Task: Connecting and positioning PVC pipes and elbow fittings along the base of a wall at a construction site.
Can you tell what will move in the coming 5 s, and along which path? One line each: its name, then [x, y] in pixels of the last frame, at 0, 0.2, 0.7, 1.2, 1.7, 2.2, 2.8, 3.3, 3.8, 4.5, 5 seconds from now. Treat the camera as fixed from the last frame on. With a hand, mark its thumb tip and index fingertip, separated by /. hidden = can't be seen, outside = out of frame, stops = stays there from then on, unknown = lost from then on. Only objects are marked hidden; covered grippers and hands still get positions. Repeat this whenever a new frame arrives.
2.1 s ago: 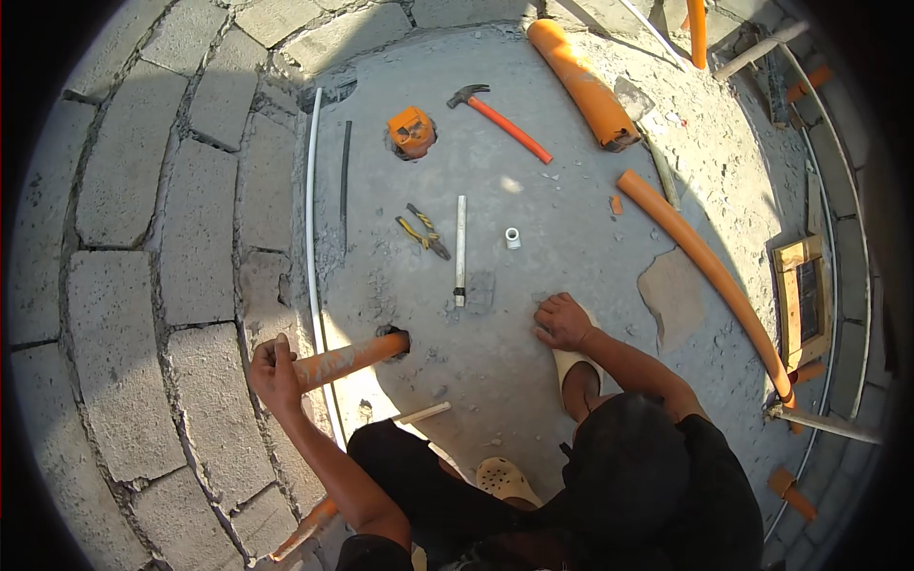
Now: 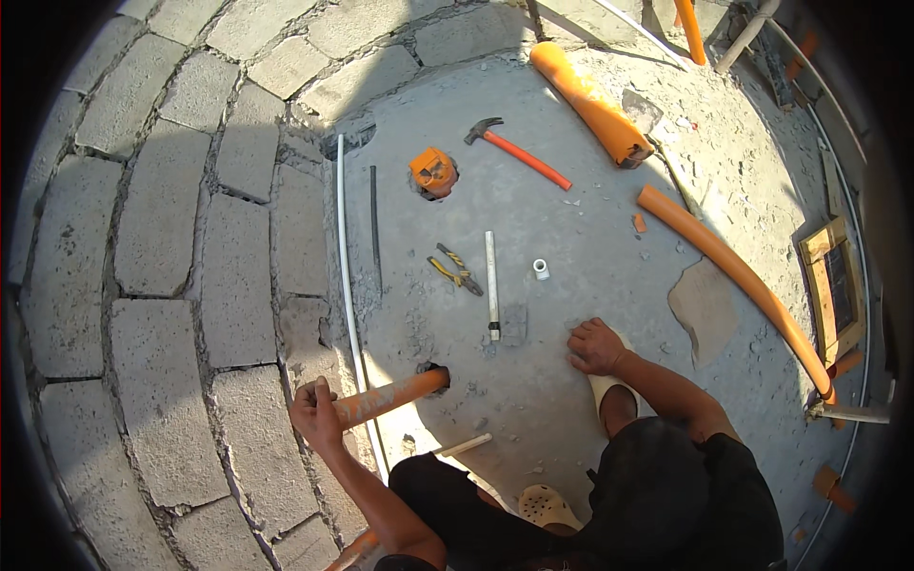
right hand: [574, 360]/[579, 348] [574, 359]/[578, 347] [574, 359]/[578, 348] [575, 356]/[578, 344] [576, 359]/[578, 347] [584, 356]/[587, 343] [557, 299]/[563, 276] [541, 282]/[551, 253] [555, 275]/[552, 257] [556, 278]/[549, 255] [560, 278]/[556, 249]

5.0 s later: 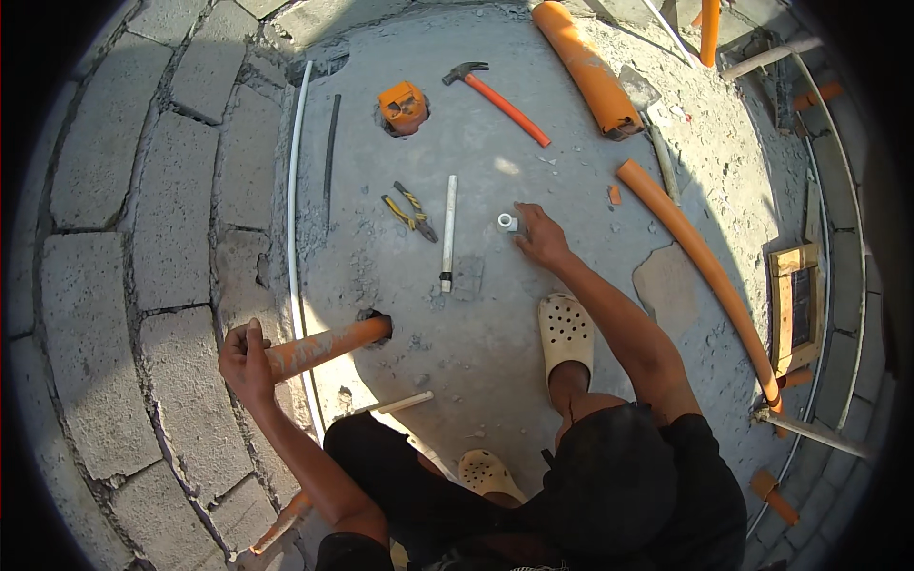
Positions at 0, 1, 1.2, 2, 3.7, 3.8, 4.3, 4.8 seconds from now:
right hand: [519, 237]/[519, 207] [530, 318]/[527, 302] [526, 330]/[525, 317] [520, 318]/[521, 313] stops

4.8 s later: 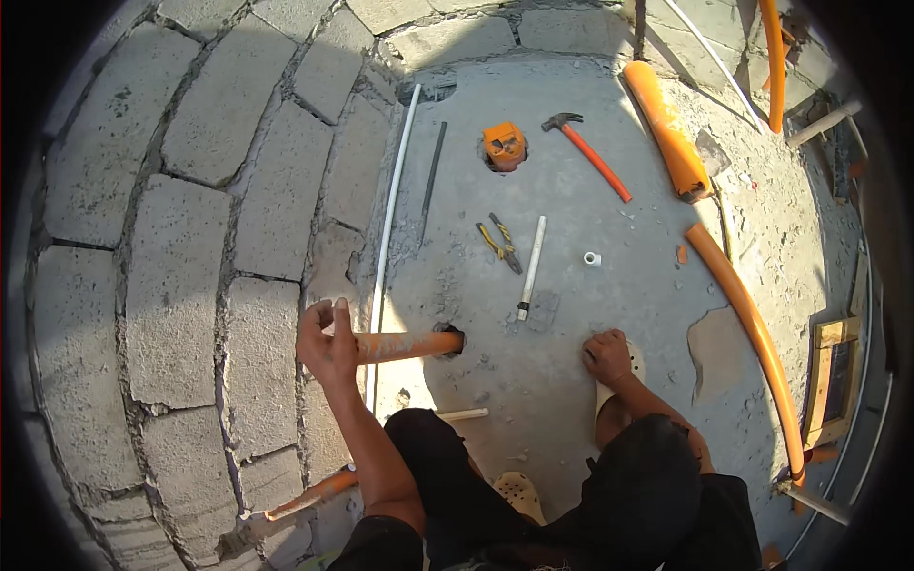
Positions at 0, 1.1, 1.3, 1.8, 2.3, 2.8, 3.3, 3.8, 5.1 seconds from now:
left hand: [344, 305]/[334, 307] [580, 538]/[322, 351] [562, 556]/[310, 348] [457, 287]/[431, 242] [431, 207]/[411, 199] [432, 230]/[422, 231] [416, 225]/[407, 225] [420, 226]/[409, 224] [424, 226]/[412, 223]
right hand: [588, 354]/[591, 350] [592, 356]/[594, 351] [591, 354]/[593, 351] [587, 356]/[591, 351] [655, 363]/[655, 307] [539, 497]/[537, 461] [481, 551]/[482, 526] [480, 567]/[482, 554] [480, 564]/[481, 549]

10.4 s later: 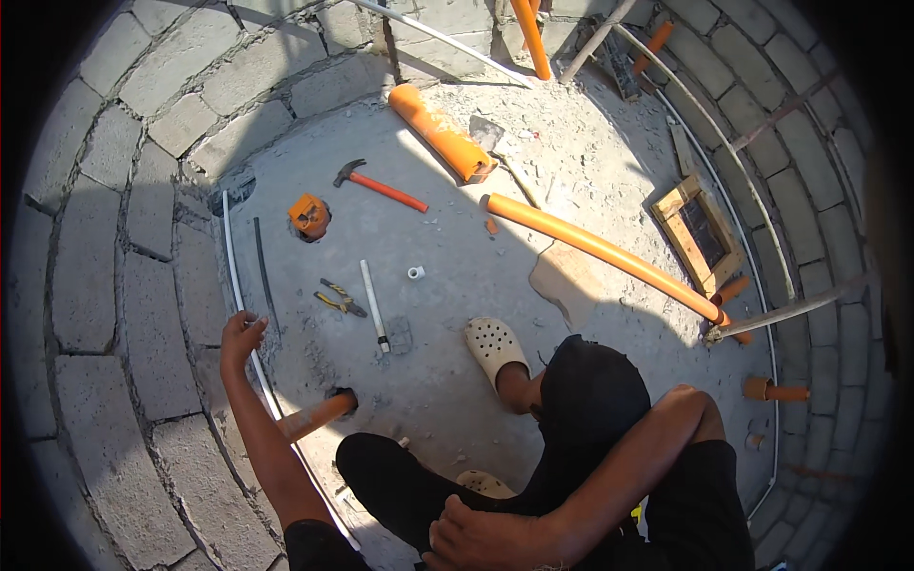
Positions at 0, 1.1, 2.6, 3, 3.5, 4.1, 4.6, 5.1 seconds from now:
left hand: [263, 320]/[257, 322] [261, 322]/[255, 324] [278, 311]/[267, 315] [277, 312]/[266, 314] [278, 310]/[268, 313] [267, 320]/[260, 320] [279, 313]/[270, 315] [293, 292]/[283, 301]
right hand: [469, 570]/[467, 551] [456, 560]/[457, 548] [496, 548]/[473, 533] [497, 549]/[478, 534] [492, 550]/[472, 537] [464, 556]/[444, 545] [470, 525]/[447, 517] [443, 455]/[409, 452]

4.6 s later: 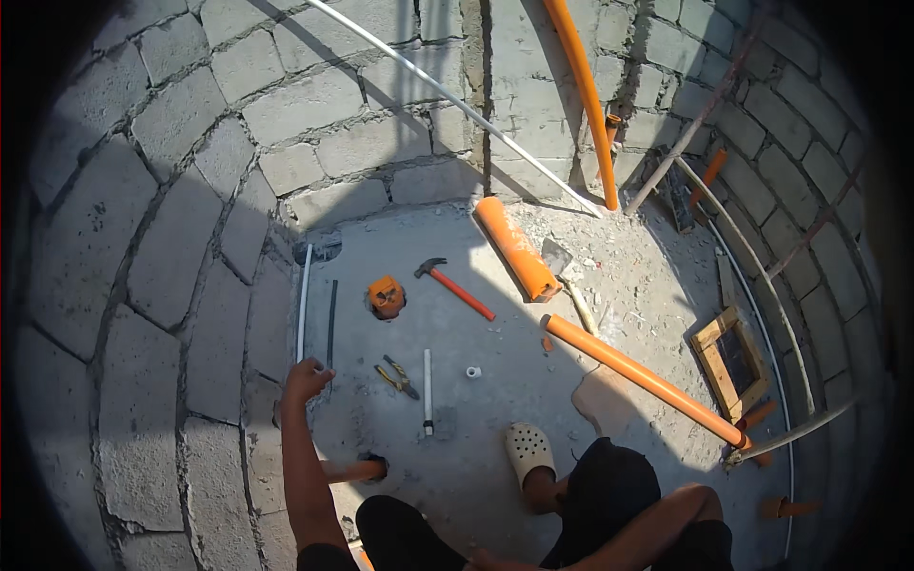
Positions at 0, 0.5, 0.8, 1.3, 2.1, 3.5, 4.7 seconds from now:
left hand: [326, 376]/[316, 374] [345, 361]/[332, 366] [347, 358]/[334, 363] [340, 362]/[327, 364] [333, 369]/[320, 370] [292, 375]/[288, 379] [344, 352]/[338, 356]
right hand: outside [463, 537]/[432, 528] [454, 525]/[420, 513] outside outside outside [673, 504]/[680, 497]

